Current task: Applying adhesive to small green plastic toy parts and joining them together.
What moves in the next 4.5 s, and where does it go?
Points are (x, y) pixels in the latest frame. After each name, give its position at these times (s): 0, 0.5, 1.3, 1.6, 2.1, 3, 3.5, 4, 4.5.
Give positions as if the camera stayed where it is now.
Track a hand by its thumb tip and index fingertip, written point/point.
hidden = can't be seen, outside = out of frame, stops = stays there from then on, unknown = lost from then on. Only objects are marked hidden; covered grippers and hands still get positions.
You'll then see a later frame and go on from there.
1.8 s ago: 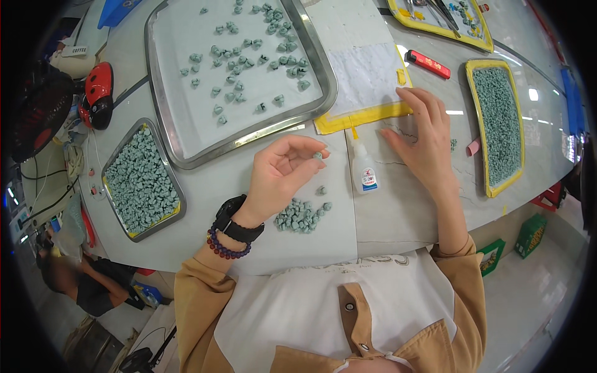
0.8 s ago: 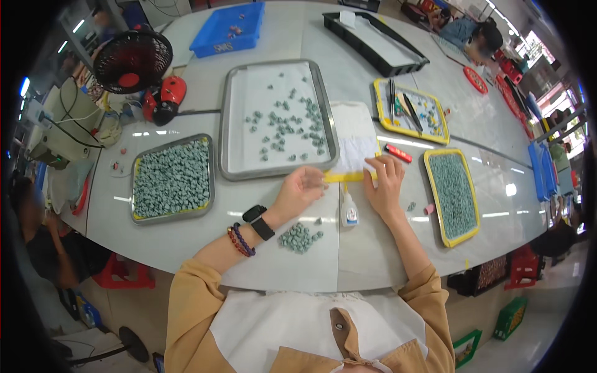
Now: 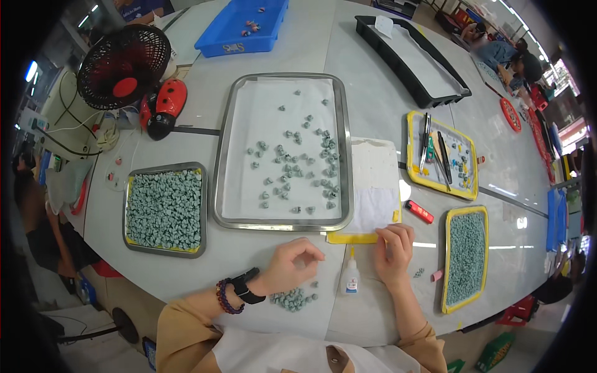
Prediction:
white glue bottle with yellow nozzle: (351, 277) (351, 277) (351, 277) (351, 277) (351, 277) (357, 279) (338, 283) stops
left hand: (313, 262)/(318, 258) (316, 269)/(325, 265) (309, 270)/(322, 268) (309, 270)/(321, 267) (313, 258)/(323, 256) (311, 270)/(317, 264) (324, 249)/(330, 248) (323, 264)/(331, 254) (321, 262)/(331, 247)
right hand: (379, 234)/(378, 229) (384, 236)/(383, 230) (380, 242)/(384, 229) (378, 241)/(383, 230) (377, 228)/(382, 221) (339, 285)/(352, 266) (327, 270)/(339, 265) (327, 275)/(337, 266) (330, 270)/(337, 264)

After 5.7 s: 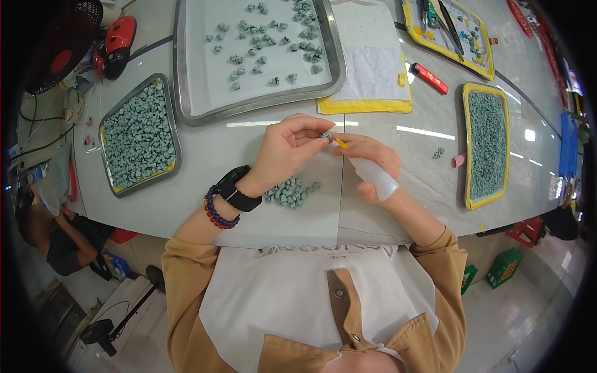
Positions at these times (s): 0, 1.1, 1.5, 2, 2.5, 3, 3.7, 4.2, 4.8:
white glue bottle with yellow nozzle: (372, 175) (371, 170) (373, 168) (355, 152) (355, 152) (355, 152) (355, 152) (355, 152) hidden
left hand: (322, 143)/(330, 125) (321, 141)/(327, 124) (326, 141)/(332, 125) (312, 144)/(317, 128) (315, 145)/(321, 127) (317, 145)/(323, 128) (327, 151)/(336, 138) stops
right hand: (354, 185)/(347, 151) (347, 167)/(344, 150) (353, 162)/(348, 144) (412, 146)/(414, 133) (434, 165)/(437, 162) (426, 155)/(428, 150) (339, 138)/(339, 132) (341, 141)/(343, 135) (341, 142)/(340, 137)

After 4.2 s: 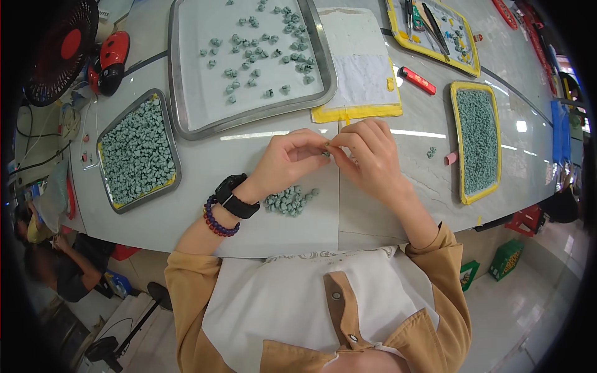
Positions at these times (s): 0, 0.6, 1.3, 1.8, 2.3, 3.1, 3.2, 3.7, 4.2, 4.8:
left hand: (324, 162)/(331, 147) (324, 159)/(331, 146) (321, 157)/(328, 137) (319, 158)/(326, 138) (315, 149)/(321, 134) (313, 146)/(322, 132) (313, 145)/(322, 132) (314, 147)/(321, 133) stops

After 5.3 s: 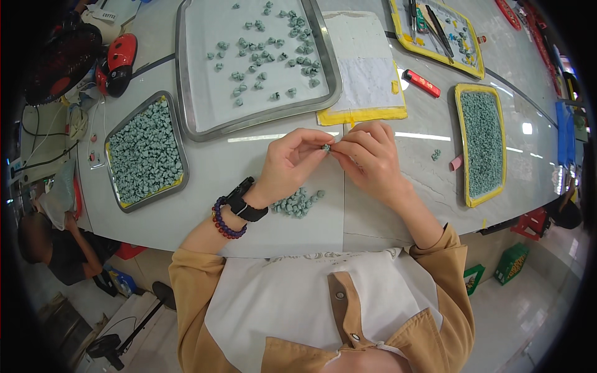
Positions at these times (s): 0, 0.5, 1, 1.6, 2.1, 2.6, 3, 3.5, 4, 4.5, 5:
small green plastic toy figure: (326, 147) (325, 148) (324, 148) (323, 150) (325, 149) (325, 148) (325, 151) (323, 152) (317, 148) (315, 152) (313, 158)
left hand: (321, 154)/(328, 138) (319, 154)/(327, 138) (318, 154)/(324, 133) (317, 156)/(323, 134) (317, 152)/(323, 127) (318, 155)/(323, 128) (317, 158)/(321, 131) (318, 158)/(324, 135) (305, 146)/(318, 139) (303, 151)/(311, 143) (305, 158)/(309, 147)
right hand: (339, 154)/(338, 146) (336, 156)/(335, 149) (336, 155)/(337, 148) (335, 154)/(335, 149) (336, 155)/(338, 150) (337, 154)/(338, 149) (335, 156)/(337, 151) (338, 157)/(335, 153) (354, 141)/(356, 122) (360, 135)/(356, 118) (360, 132)/(356, 118)

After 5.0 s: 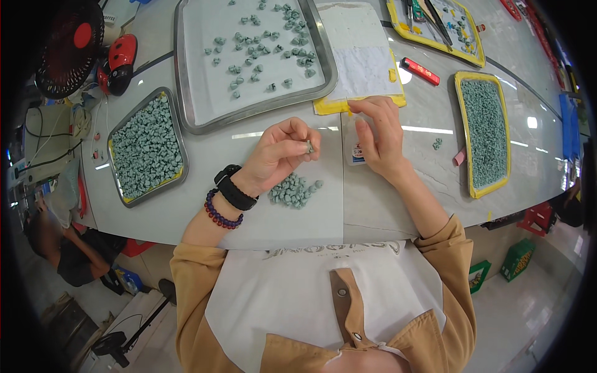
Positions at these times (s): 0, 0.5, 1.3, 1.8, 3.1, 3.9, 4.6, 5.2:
small green plastic toy figure: (309, 147) (327, 173) (351, 194) (341, 184) (332, 169) (339, 174) (339, 170) (335, 166)
white glue bottle with yellow nozzle: (354, 145) (354, 145) hidden hidden (448, 176) (445, 246) (440, 240) (451, 245)
left hand: (301, 148)/(304, 137) (309, 182)/(325, 161) (334, 197)/(333, 179) (322, 186)/(320, 181) (310, 175)/(309, 139) (319, 186)/(305, 157) (319, 182)/(306, 153) (316, 179)/(301, 151)
right hand: (357, 121)/(352, 107) (357, 121)/(352, 108) (355, 120)/(350, 110) (355, 119)/(350, 110) (400, 214)/(426, 128) (446, 296)/(390, 212) (428, 277)/(382, 200) (422, 260)/(397, 196)

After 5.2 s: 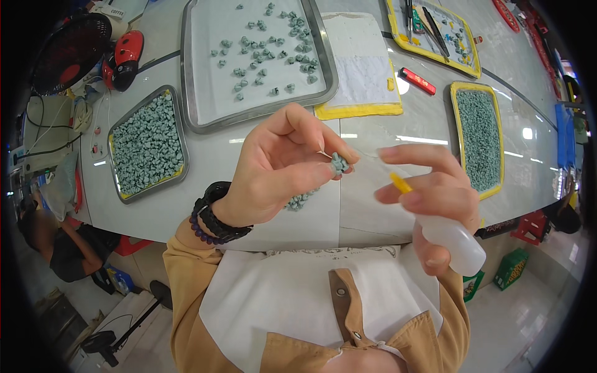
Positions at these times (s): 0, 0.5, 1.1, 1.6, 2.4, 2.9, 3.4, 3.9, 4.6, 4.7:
small green plastic toy figure: (339, 164) (339, 159) (337, 165) (337, 163) (337, 162) (340, 167) (342, 173) (342, 181) (346, 186) (345, 181)
white glue bottle with yellow nozzle: (448, 239) (376, 141) stops
left hand: (319, 176)/(307, 149) (317, 167)/(331, 140) (320, 182)/(335, 153) (322, 174)/(332, 154) (318, 174)/(330, 152) (323, 178)/(329, 158) (328, 185)/(331, 176) (327, 189)/(335, 180) (334, 191)/(346, 178) (335, 186)/(346, 174)
right hand: (421, 252)/(396, 194) (390, 148)/(381, 129) (357, 169)/(361, 155) (354, 166)/(357, 157) (355, 167)/(359, 158) (357, 167)/(361, 159) (360, 173)/(360, 168) (365, 182)/(362, 180) (368, 188)/(365, 189) (366, 179)/(364, 179)

